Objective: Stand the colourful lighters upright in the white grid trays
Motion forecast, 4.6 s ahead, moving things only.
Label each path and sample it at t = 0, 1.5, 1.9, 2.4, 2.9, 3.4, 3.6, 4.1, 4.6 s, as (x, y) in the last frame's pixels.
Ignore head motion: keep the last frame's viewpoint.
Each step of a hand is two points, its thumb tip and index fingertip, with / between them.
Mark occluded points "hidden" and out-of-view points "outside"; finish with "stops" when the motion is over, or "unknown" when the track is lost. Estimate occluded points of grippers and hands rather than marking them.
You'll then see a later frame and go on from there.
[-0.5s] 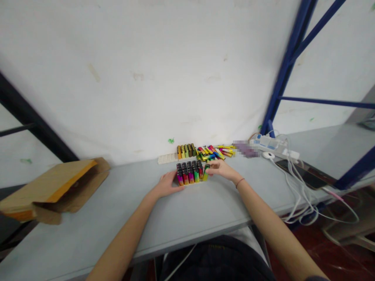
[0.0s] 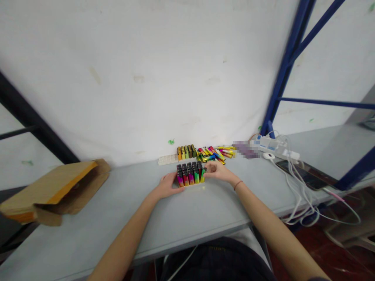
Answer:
white grid tray full of lighters: (190, 175) (134, 175) (145, 168) (157, 162) (167, 156) stops
white grid tray: (168, 159) (168, 160) (166, 169) (185, 178) (187, 177) (190, 173) stops
left hand: (184, 188)/(181, 173) (136, 182)/(128, 178) unknown
right hand: (203, 177)/(206, 171) (171, 175)/(168, 168) (167, 176)/(168, 174) (195, 181)/(189, 179) (195, 180)/(190, 179) (198, 178)/(196, 177) (209, 163)/(208, 167) (232, 159)/(229, 156) (236, 162)/(238, 158)

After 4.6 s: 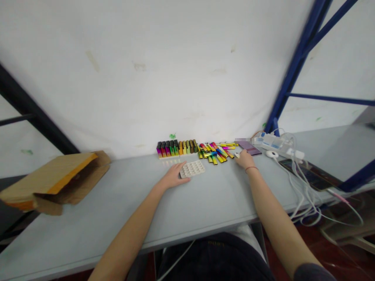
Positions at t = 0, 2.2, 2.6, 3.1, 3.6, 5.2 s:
white grid tray: (192, 169) (195, 171) (197, 173) (198, 174) stops
silver and yellow lighter: (237, 155) (221, 156) (206, 158) (189, 164) stops
right hand: (237, 159)/(240, 155) (220, 149)/(220, 156) (206, 159)/(206, 158) (188, 163)/(186, 161) (193, 168)/(191, 161) unknown

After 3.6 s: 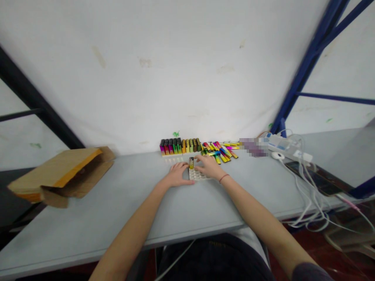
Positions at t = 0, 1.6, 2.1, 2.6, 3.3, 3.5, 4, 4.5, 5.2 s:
blue and yellow lighter: hidden hidden hidden (212, 157) (193, 165) stops

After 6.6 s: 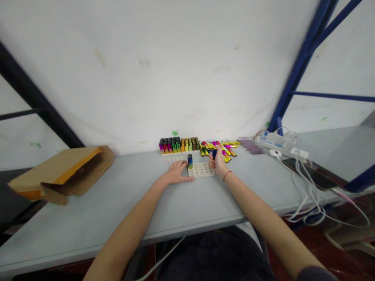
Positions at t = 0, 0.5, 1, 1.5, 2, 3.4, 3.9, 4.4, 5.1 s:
blue and yellow lighter: (214, 155) (216, 155) (196, 159) (192, 164) stops
silver and yellow lighter: hidden hidden hidden hidden hidden (214, 147) (211, 150) (213, 155) hidden
right hand: (217, 145)/(213, 157) (218, 145)/(215, 154) (196, 158)/(197, 157) (191, 164)/(190, 161) (191, 165)/(191, 160) (214, 149)/(212, 151) (210, 145)/(209, 151) (212, 143)/(213, 158) unknown

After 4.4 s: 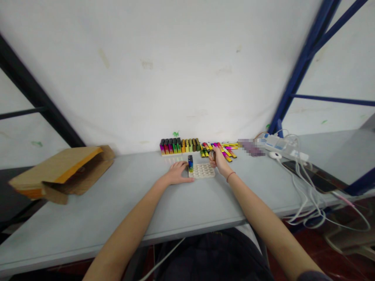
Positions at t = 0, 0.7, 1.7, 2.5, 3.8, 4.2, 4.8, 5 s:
silver and yellow lighter: (214, 156) hidden (193, 167) stops
pink and yellow lighter: hidden hidden hidden (222, 150) hidden hidden (208, 158) (198, 164)

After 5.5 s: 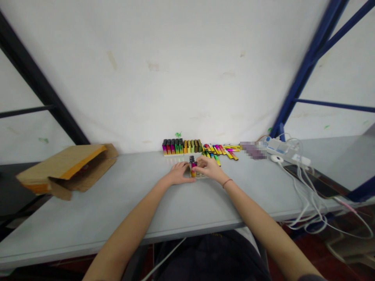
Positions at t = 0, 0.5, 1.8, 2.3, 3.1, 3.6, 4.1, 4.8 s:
green and yellow lighter: hidden hidden (218, 153) (218, 155) (218, 156) (219, 156) (216, 155) (200, 161)
right hand: (193, 170)/(196, 166) (208, 155)/(207, 159) (217, 146)/(215, 154) (216, 146)/(216, 156) (218, 146)/(217, 158) (222, 147)/(219, 158) (217, 146)/(218, 153) (200, 162)/(199, 153)

